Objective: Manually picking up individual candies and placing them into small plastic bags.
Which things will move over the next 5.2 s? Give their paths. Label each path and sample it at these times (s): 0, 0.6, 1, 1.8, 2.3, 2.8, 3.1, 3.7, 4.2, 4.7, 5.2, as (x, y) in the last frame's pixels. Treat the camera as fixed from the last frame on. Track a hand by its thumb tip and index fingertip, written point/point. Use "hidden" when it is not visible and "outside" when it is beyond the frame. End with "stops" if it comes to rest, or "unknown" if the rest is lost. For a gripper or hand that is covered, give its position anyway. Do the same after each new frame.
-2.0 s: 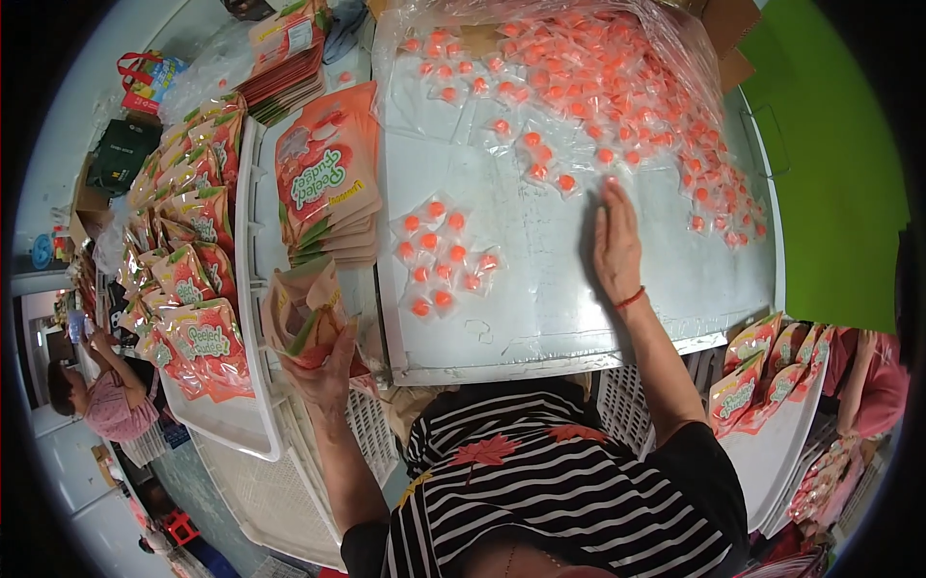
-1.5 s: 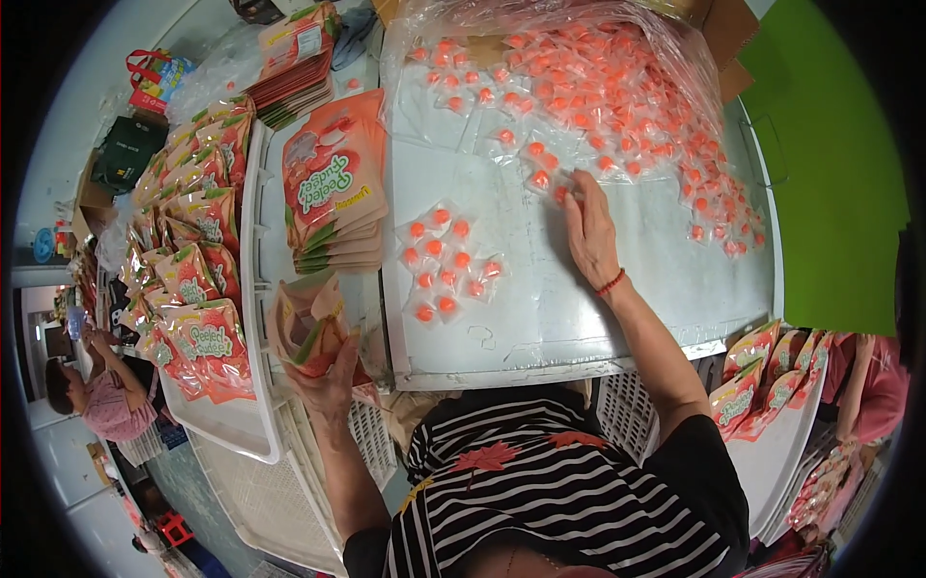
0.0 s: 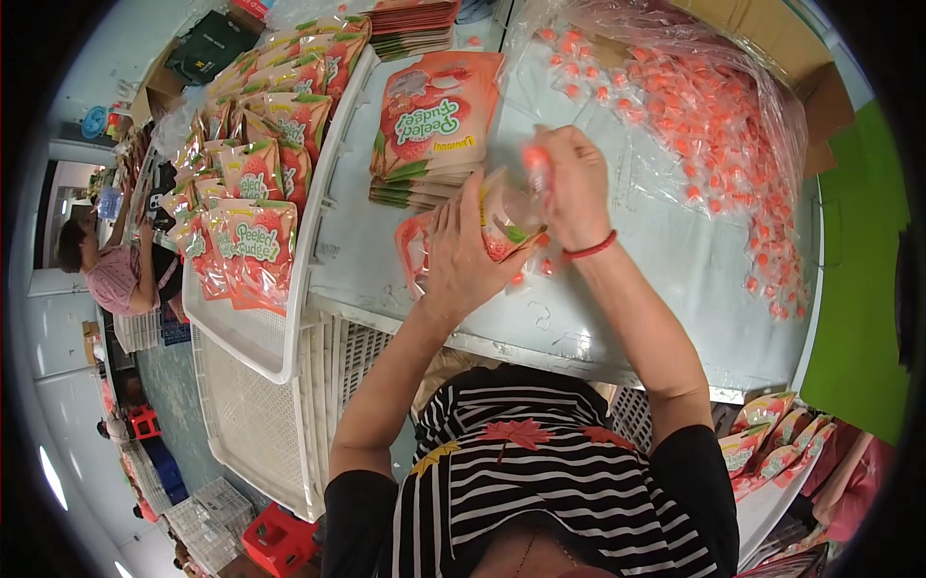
pink Peeled Fudge candy pouch: (466, 236) (467, 237) (447, 226) (379, 242) (452, 235) (470, 220) (475, 220) (489, 220) (494, 226) (404, 239) (381, 247)
large handful of wrapped orange candies: (530, 269) (530, 269) (530, 269) (524, 232) (580, 174) (558, 159) (560, 169) (556, 178) hidden hidden hidden
left hand: (528, 246)/(479, 172) (539, 249)/(498, 175) (524, 224)/(470, 155) (435, 256)/(371, 213) (510, 252)/(463, 179) (530, 235)/(494, 164) (536, 236)/(500, 163) (551, 238)/(513, 164) (552, 248)/(510, 168) (494, 262)/(406, 187) (439, 270)/(347, 218)
right hand: (550, 133)/(549, 156) (507, 146)/(509, 139) (478, 173)/(472, 163) (486, 261)/(492, 227) (586, 142)/(575, 148) (554, 152)/(545, 143) (562, 142)/(550, 138) (568, 137)/(553, 153) (540, 139)/(539, 152) (606, 208)/(618, 180) (507, 185)/(528, 145)

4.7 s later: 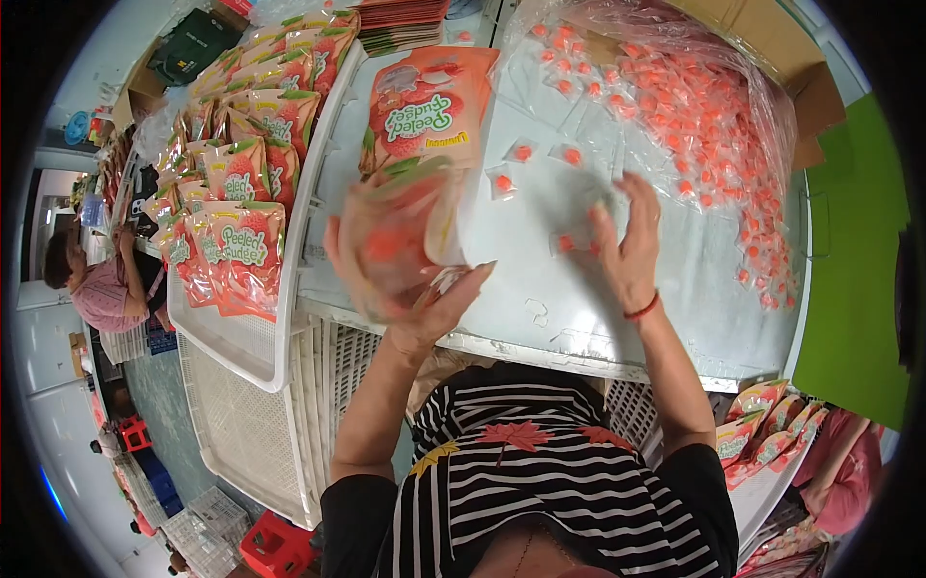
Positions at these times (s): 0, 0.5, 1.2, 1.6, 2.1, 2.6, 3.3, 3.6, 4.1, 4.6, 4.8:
pink Peeled Fudge candy pouch: (402, 238) (378, 248) (470, 204) (470, 210) (490, 198) (515, 247) (510, 243) (502, 262) (517, 267) (522, 276) (520, 266)
few wrapped orange candies: (538, 176) (523, 176) (548, 115) hidden hidden hidden hidden hidden hidden hidden hidden
left hand: (496, 261)/(404, 185) (439, 270)/(341, 218) (525, 239)/(429, 164) (534, 224)/(441, 156) (537, 222)/(444, 144) (486, 190)/(502, 200) (490, 205)/(502, 192) (499, 212)/(512, 200) (449, 218)/(463, 219) (499, 234)/(506, 218) (490, 219)/(504, 217)
right hand: (604, 204)/(615, 176) (500, 181)/(521, 141) (564, 82)/(538, 102) (491, 162)/(495, 157) (488, 226)/(492, 205) (545, 271)/(556, 236) (553, 268)/(551, 253) (560, 275)/(546, 241) (574, 258)/(601, 232) (570, 274)/(582, 234) (575, 267)/(588, 241)

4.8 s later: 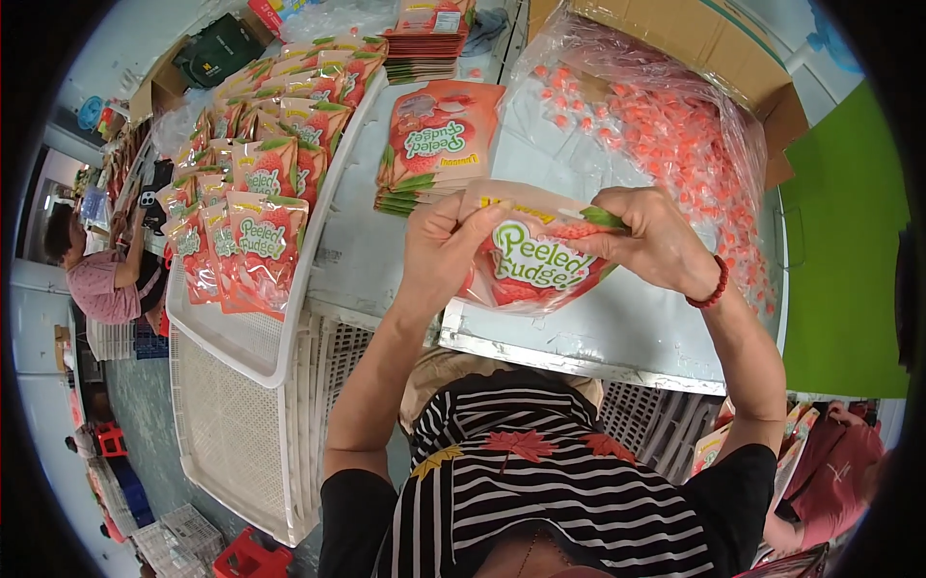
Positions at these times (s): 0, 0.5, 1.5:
pink Peeled Fudge candy pouch: (530, 250) (527, 252) (507, 256)
left hand: (508, 209)/(517, 209) (504, 213)/(512, 214) (496, 206)/(494, 224)

